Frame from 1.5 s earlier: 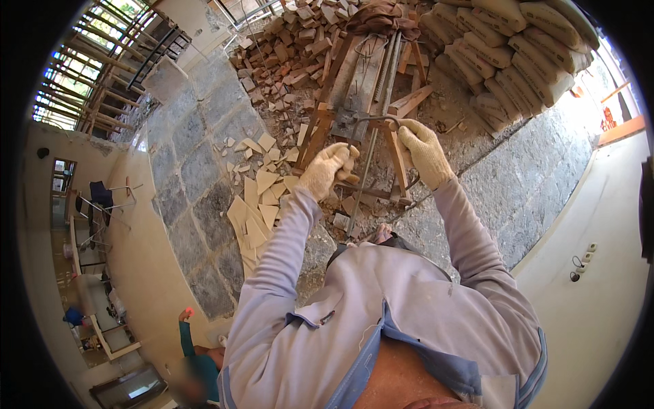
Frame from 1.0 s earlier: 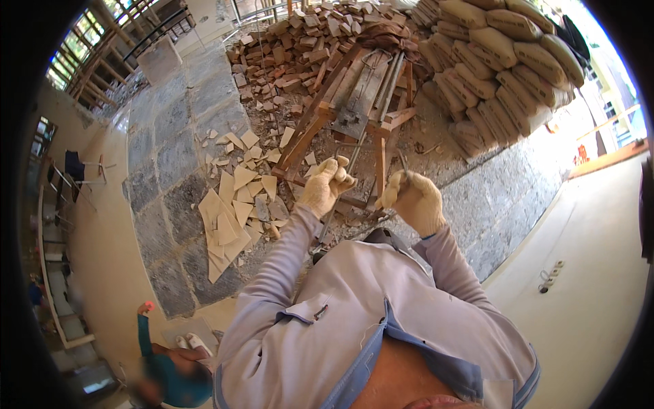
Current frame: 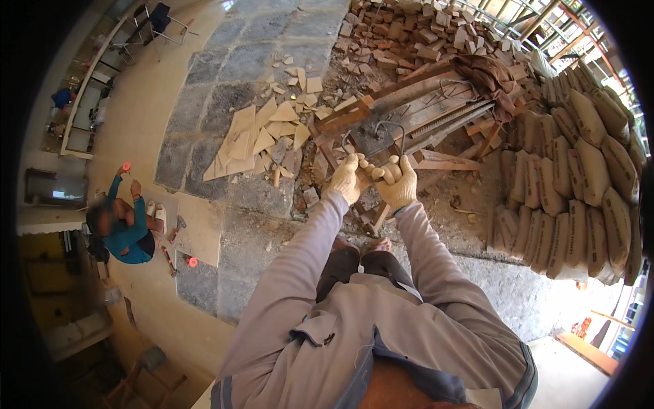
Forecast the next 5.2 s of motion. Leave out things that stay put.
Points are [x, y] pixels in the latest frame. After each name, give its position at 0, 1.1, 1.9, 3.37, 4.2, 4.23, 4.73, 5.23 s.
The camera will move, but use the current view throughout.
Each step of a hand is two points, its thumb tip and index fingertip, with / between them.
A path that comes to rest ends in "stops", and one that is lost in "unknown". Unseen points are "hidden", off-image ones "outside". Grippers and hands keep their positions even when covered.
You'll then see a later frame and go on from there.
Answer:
large bent rebar stirrup: [386, 146] [379, 147] [397, 129] [390, 144] stops
left hand: [352, 154]/[360, 156] [363, 149]/[374, 149] [383, 161]/[388, 160] [365, 159]/[377, 160] [372, 164]/[384, 159] [371, 164]/[382, 160] [369, 161]/[381, 158] [376, 159]/[388, 158]
right hand: [405, 154]/[395, 160] [417, 175]/[409, 171] [413, 108]/[408, 124] [417, 169]/[420, 161] [425, 162]/[427, 156] stops

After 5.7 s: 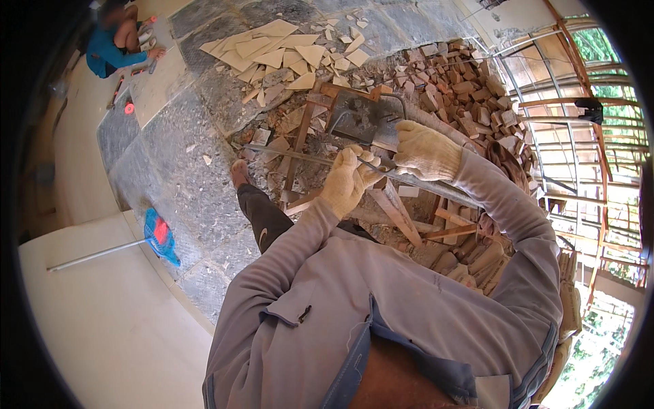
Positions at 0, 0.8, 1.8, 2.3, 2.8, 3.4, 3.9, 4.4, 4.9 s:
large bent rebar stirrup: [368, 131] [362, 135] [366, 138] [368, 143] [366, 150] [364, 157] [356, 162] [352, 164] [358, 157]
left hand: [348, 148]/[359, 151] [333, 144]/[346, 152] [339, 143]/[353, 153] [333, 142]/[349, 166] [338, 140]/[339, 168] [335, 140]/[328, 168] [327, 138]/[318, 165] [326, 138]/[313, 164] [322, 143]/[331, 159]
right hand: [404, 169]/[407, 166] [388, 176]/[394, 173] [390, 182]/[398, 176] [382, 187]/[395, 183] [369, 193]/[385, 194] [357, 199]/[369, 204] [339, 203]/[351, 207] [332, 207]/[342, 211] [343, 208]/[352, 203]

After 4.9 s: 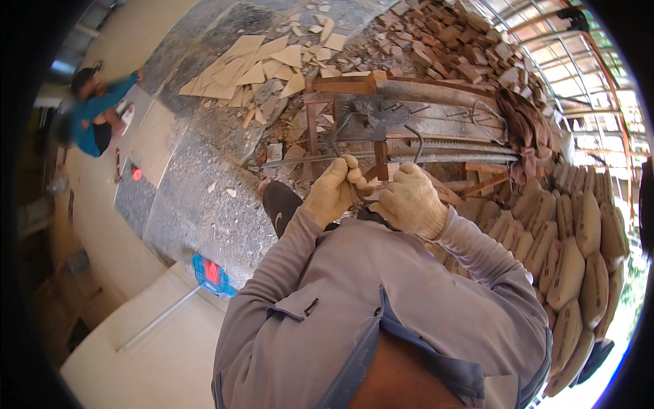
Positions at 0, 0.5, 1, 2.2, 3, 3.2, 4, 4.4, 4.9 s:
large bent rebar stirrup: [376, 155] [401, 153] [441, 109] [411, 143] [371, 159] [359, 145] [357, 148] [344, 143] [348, 142]
left hand: [337, 153]/[351, 166] [353, 153]/[374, 175] [356, 92]/[396, 95] [348, 137]/[370, 149] [311, 156]/[347, 168] [293, 137]/[327, 151] [299, 155]/[321, 163] [282, 141]/[304, 151] [292, 133]/[311, 145]
right hand: [378, 210]/[384, 202] [441, 156]/[427, 147] [488, 105]/[472, 109] [468, 152]/[446, 127] [371, 209]/[383, 204] [359, 191]/[370, 187] [357, 190]/[359, 185] [398, 155]/[383, 157] [394, 158]/[379, 157]

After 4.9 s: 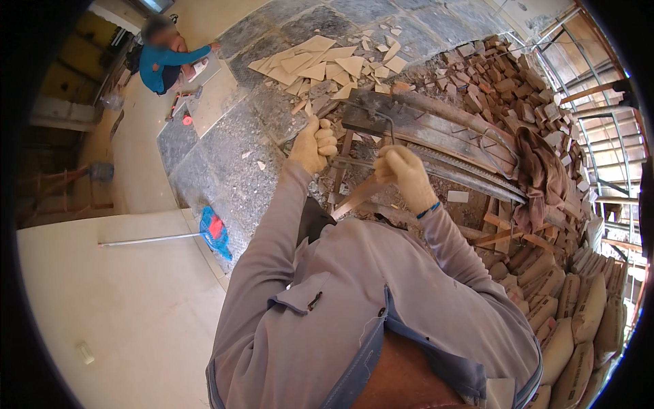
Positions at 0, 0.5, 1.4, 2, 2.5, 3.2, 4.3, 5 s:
large bent rebar stirrup: [354, 131] [357, 139] [364, 137] [374, 145] [374, 147] [374, 151] [374, 158] [373, 110]
left hand: [312, 112]/[323, 125] [314, 123]/[327, 134] [322, 133]/[331, 151] [333, 137]/[336, 161] [335, 138]/[336, 161] [334, 139]/[334, 158] [328, 137]/[316, 153] [327, 79]/[339, 89]
right hand: [388, 153]/[378, 153] [355, 182]/[353, 168] [334, 174]/[336, 179] [347, 189]/[345, 182] [342, 191]/[344, 190] [330, 192]/[330, 191] [306, 173]/[306, 175] [433, 175]/[431, 164]

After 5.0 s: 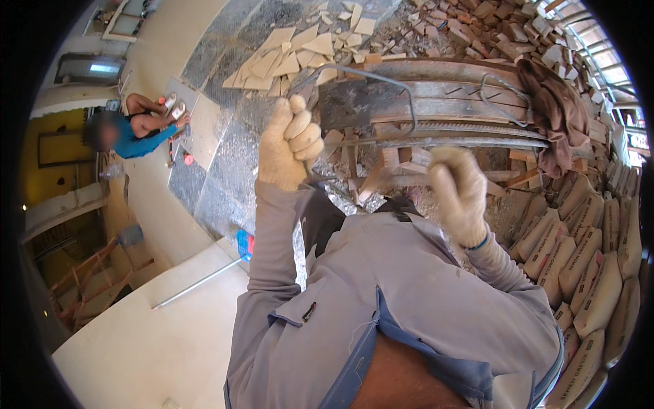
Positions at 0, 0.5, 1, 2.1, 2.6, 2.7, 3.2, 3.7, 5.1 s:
large bent rebar stirrup: [347, 107] [383, 121] [587, 174] [498, 105] [492, 104] stops
small bent rebar stirrup: [504, 97] [504, 97] [498, 90] [376, 81] [358, 131] [359, 142] [352, 117] [362, 123] [329, 136]
left hand: [280, 101]/[297, 107] [317, 123]/[336, 122] [495, 72]/[489, 61] [321, 63]/[329, 63] [309, 127]/[325, 134] [310, 129]/[325, 139] [322, 90]/[330, 98] [345, 135]/[361, 132] [288, 135]/[305, 139]
right hand: [436, 164]/[431, 148] [462, 121]/[446, 129] [612, 236]/[602, 226] [534, 113]/[535, 107] [422, 152]/[414, 139] [414, 159]/[405, 145] [376, 149]/[368, 142] [378, 151]/[378, 147] [421, 179]/[416, 171]

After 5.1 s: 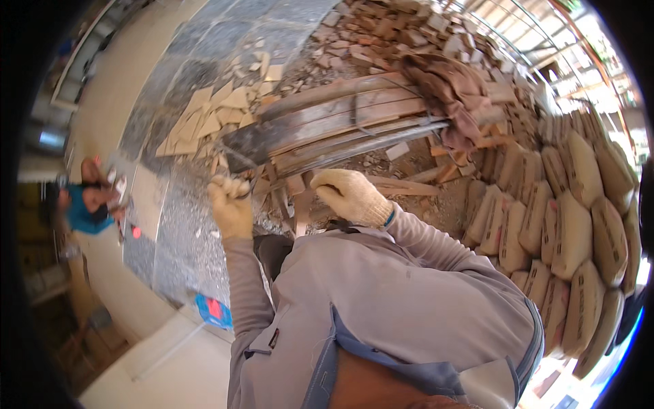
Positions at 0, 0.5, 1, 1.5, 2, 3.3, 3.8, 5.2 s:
small bent rebar stirrup: [240, 176] [218, 175] [225, 190] [217, 194] [218, 162] [234, 126] [241, 131] [247, 127]
steel rebar bending lever: [368, 146] [368, 146] [370, 146] [381, 151] [431, 167] [311, 208] [284, 197] [241, 188]
left hand: [206, 182]/[219, 183] [192, 172]/[197, 160] [211, 180]/[223, 189] [195, 191]/[196, 176] [184, 153]/[195, 138] [215, 110]/[219, 116] [223, 115]/[227, 120] [225, 111]/[233, 109]
right hand: [322, 190]/[318, 185] [426, 160]/[417, 164] [403, 123]/[412, 138] [413, 138]/[409, 138] [440, 133]/[431, 141] [361, 228]/[346, 211] [345, 234]/[336, 213] [310, 224]/[303, 197]

